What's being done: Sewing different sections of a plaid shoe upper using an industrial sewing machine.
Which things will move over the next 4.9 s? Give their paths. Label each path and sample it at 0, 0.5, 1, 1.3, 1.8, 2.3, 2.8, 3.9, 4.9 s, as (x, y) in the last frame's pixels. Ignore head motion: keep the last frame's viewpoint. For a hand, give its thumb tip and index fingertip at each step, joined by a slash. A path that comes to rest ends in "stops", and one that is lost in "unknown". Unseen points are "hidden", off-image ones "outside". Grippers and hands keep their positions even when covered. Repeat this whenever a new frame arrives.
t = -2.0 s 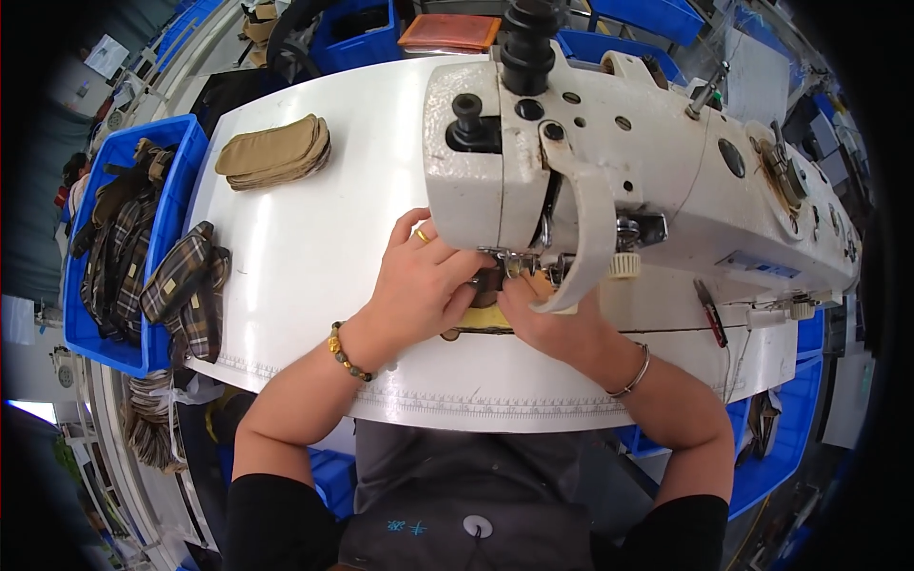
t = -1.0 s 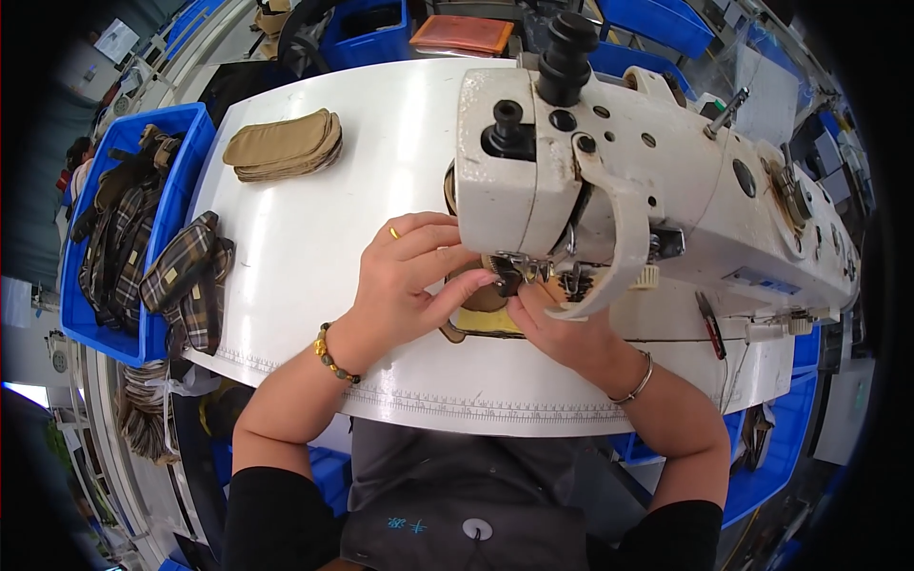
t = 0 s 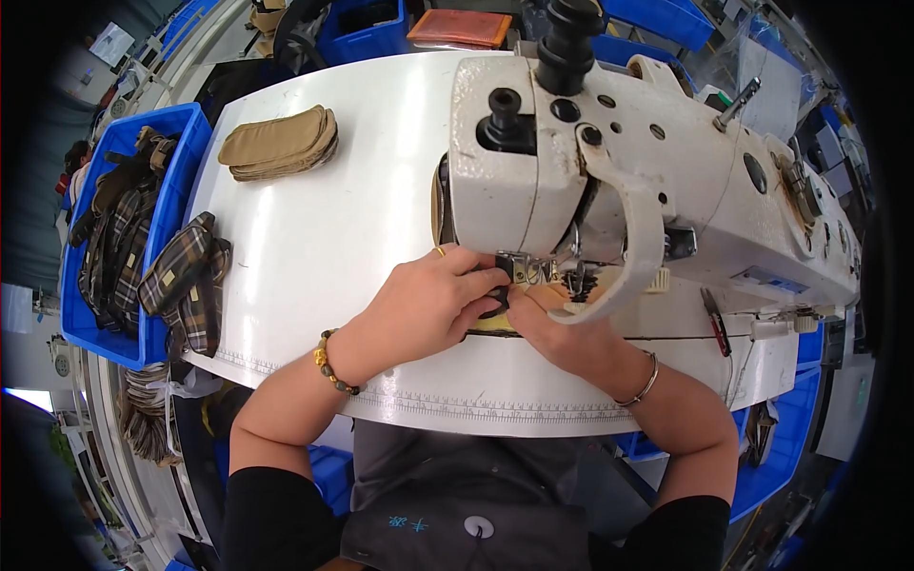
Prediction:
plaid fabric upper with tan lining: (460, 243) (474, 278) (476, 288) (480, 283) (475, 261) (474, 260) (477, 265) (476, 269) hidden
left hand: (490, 306)/(500, 282) (468, 295)/(484, 279) (471, 305)/(484, 290) (474, 307)/(484, 291) (480, 281)/(482, 262) (485, 278)/(491, 243) (491, 284)/(495, 257) (485, 281)/(494, 259) (477, 259)/(480, 214)
right hand: (531, 309)/(520, 296) (517, 333)/(500, 306) (517, 338)/(502, 309) (516, 340)/(503, 310) (522, 316)/(502, 287) (522, 314)/(513, 300) (526, 304)/(514, 289) (524, 309)/(519, 303) (514, 329)/(519, 328)

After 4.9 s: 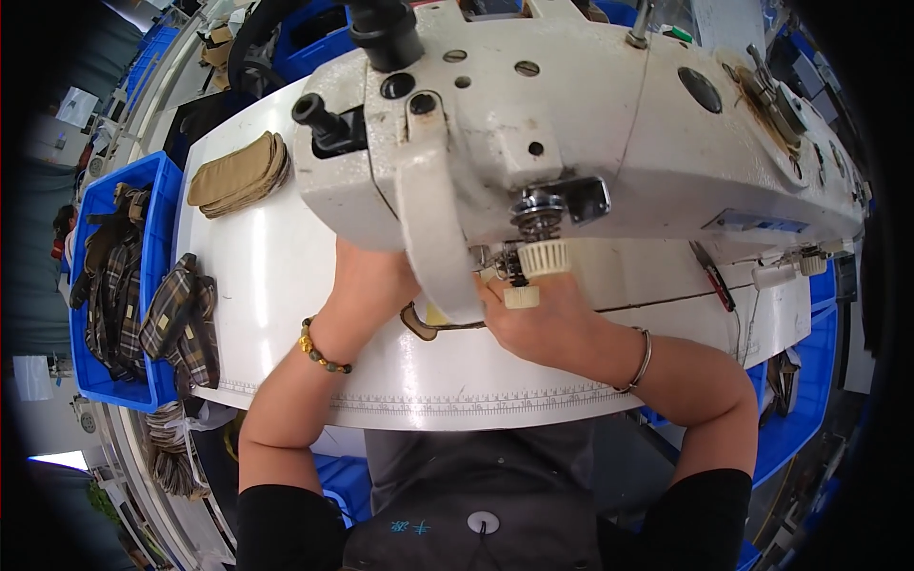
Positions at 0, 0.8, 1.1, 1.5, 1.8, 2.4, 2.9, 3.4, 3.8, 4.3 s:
plaid fabric upper with tan lining: hidden (334, 229) (334, 230) (329, 247) (330, 248) (338, 246) (340, 255) (347, 264) stops
left hand: (442, 252)/(435, 207) (450, 254)/(452, 220) (448, 258)/(451, 216) (449, 256)/(442, 217) (448, 255)/(442, 217) (433, 313)/(445, 285) (446, 300)/(450, 283) (451, 292)/(448, 288) (442, 294)/(449, 280) (439, 289)/(446, 273)
right hand: (494, 317)/(500, 314) (486, 319)/(464, 291) (487, 318)/(470, 299) (477, 312)/(461, 290) (479, 312)/(462, 291) (484, 325)/(466, 303) (483, 329)/(470, 308) (489, 314)/(477, 296) (490, 313)/(481, 305) (491, 313)/(470, 296)

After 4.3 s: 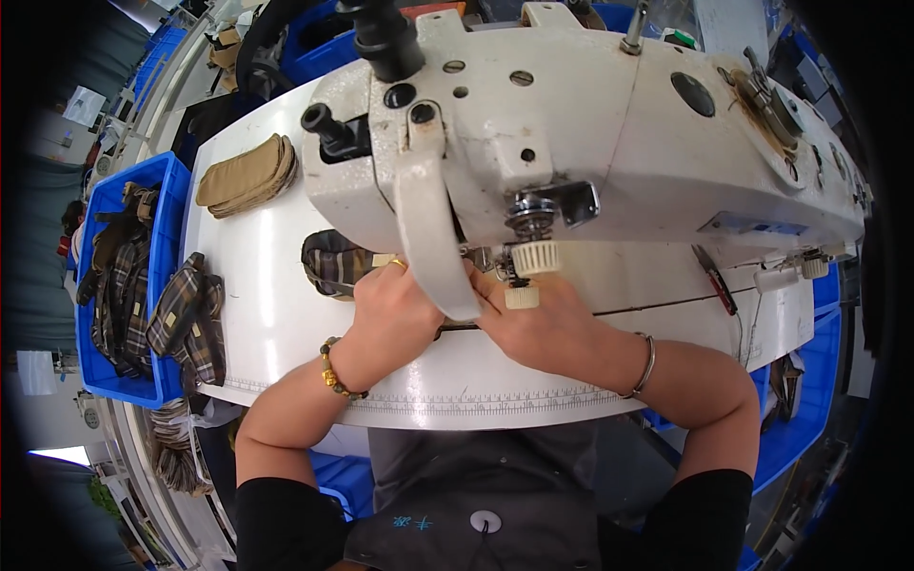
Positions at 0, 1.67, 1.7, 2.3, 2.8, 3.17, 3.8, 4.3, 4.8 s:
plaid fabric upper with tan lining: (353, 267) (427, 318) (427, 318) (437, 323) (424, 317) (431, 319) (434, 313) (424, 330) (419, 345)
left hand: (444, 290)/(451, 275) (433, 302)/(442, 282) (435, 301)/(444, 279) (460, 301)/(469, 279) (439, 295)/(458, 276) (445, 308)/(465, 281) (438, 291)/(460, 265) (433, 294)/(455, 277) (439, 285)/(434, 282)
right hand: (495, 315)/(474, 297) (488, 331)/(485, 327) (490, 328)/(485, 322) (494, 315)/(495, 313) (493, 323)/(475, 304) (490, 327)/(475, 306) (493, 308)/(474, 288) (485, 316)/(471, 297) (490, 315)/(468, 288)

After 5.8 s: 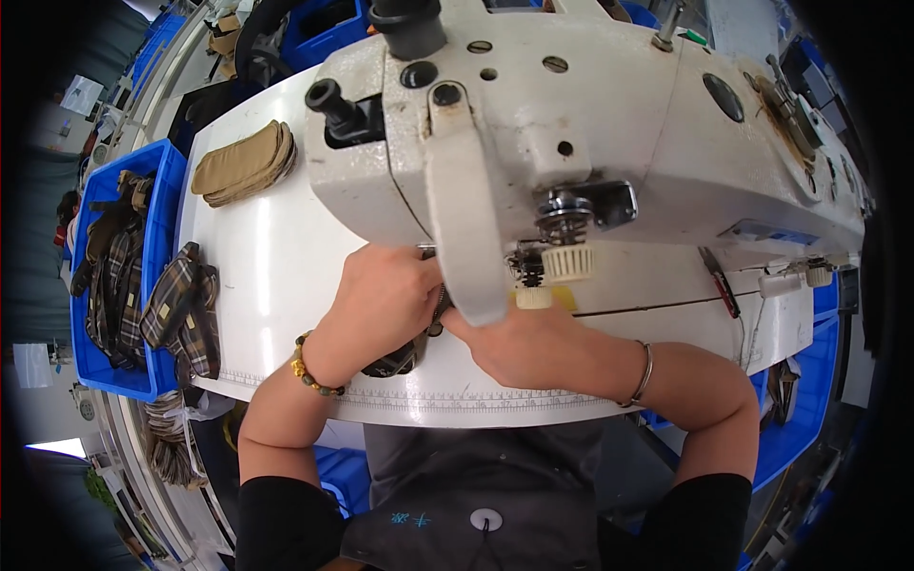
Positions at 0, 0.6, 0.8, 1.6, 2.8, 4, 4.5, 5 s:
plaid fabric upper with tan lining: (407, 343) (412, 330) (416, 333) (422, 342) (437, 325) (458, 324) (450, 334) (456, 340)
left hand: (428, 284)/(438, 274) (439, 280)/(462, 258) (444, 286)/(462, 264) (439, 279)/(448, 264) (439, 275)/(413, 291) (445, 323)/(465, 301) (437, 333)/(465, 312) (459, 341)/(480, 316)
right hand: (479, 335)/(464, 320) (480, 321)/(478, 306) (486, 323)/(479, 306) (497, 316)/(480, 296) (486, 356)/(473, 324) (490, 348)/(489, 332) (507, 377)/(506, 358) (506, 386)/(504, 358)

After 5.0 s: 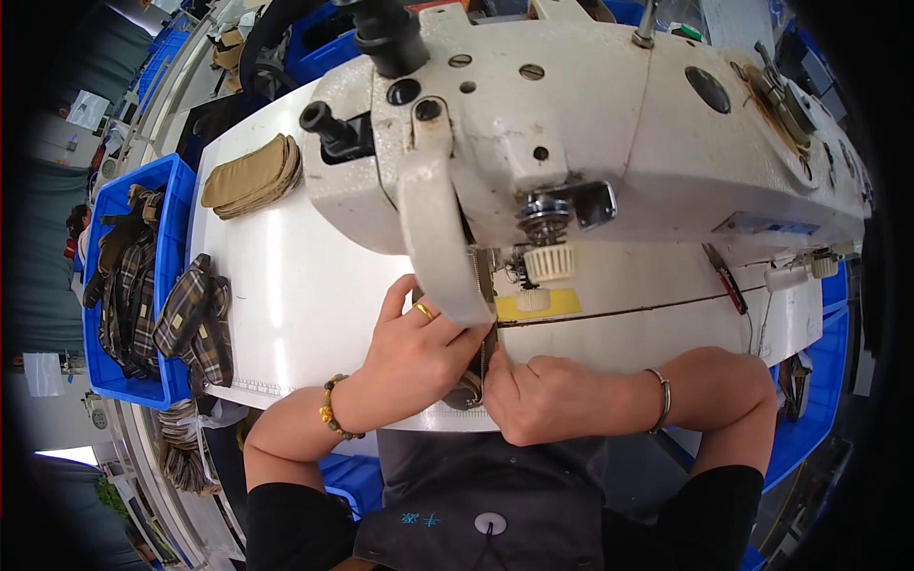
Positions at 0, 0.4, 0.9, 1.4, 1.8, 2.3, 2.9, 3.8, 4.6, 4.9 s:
plaid fabric upper with tan lining: (464, 345) (465, 346) (454, 317) (456, 292) (464, 288) (442, 267) hidden hidden (385, 252) (383, 250)
left hand: (467, 346)/(487, 321) (468, 342)/(490, 319) (454, 294)/(472, 271) (452, 356)/(473, 321) (459, 350)/(477, 328) (468, 322)/(482, 305) (440, 284)/(444, 264) (445, 293)/(472, 278) (434, 287)/(449, 274) (440, 285)/(446, 277)
right hand: (514, 390)/(512, 362) (513, 387)/(509, 358) (502, 345)/(498, 322) (504, 367)/(502, 345) (503, 380)/(499, 357) (506, 356)/(496, 334) (502, 324)/(506, 322) (498, 334)/(504, 331) (501, 319)/(499, 312) (500, 319)/(500, 311)

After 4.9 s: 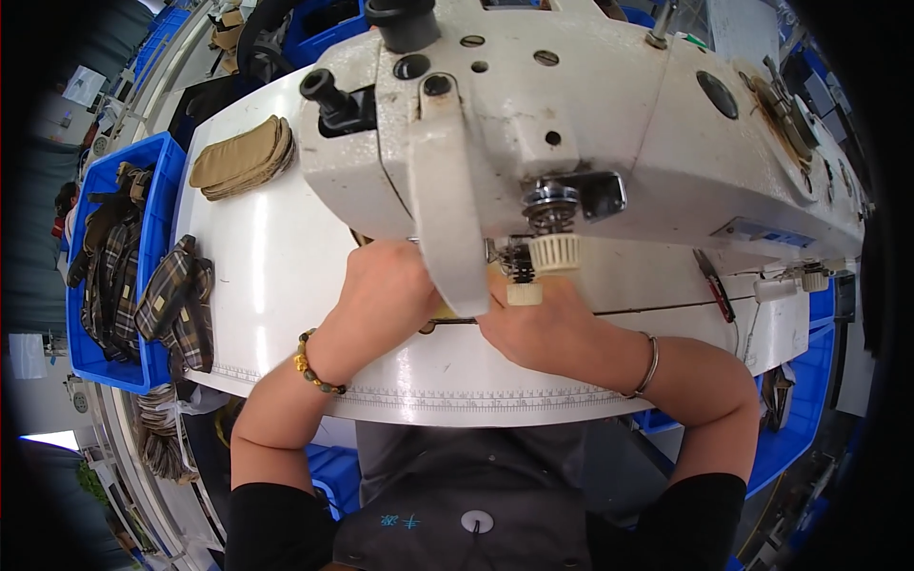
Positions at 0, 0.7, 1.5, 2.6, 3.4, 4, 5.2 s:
plaid fabric upper with tan lining: (371, 238) (403, 252) (439, 267) (444, 262) (365, 206) (354, 228) (338, 259)
left hand: (427, 277)/(434, 269) (430, 284)/(437, 258) (420, 271)/(436, 252) (435, 258)/(443, 245) (432, 277)/(451, 258) (431, 282)/(436, 271) (409, 259)/(407, 245)
right hand: (486, 314)/(487, 306) (494, 311)/(501, 305) (507, 296)/(515, 296) (509, 285)/(514, 281) (490, 281)/(493, 275) (501, 296)/(509, 292) (467, 272)/(479, 272)

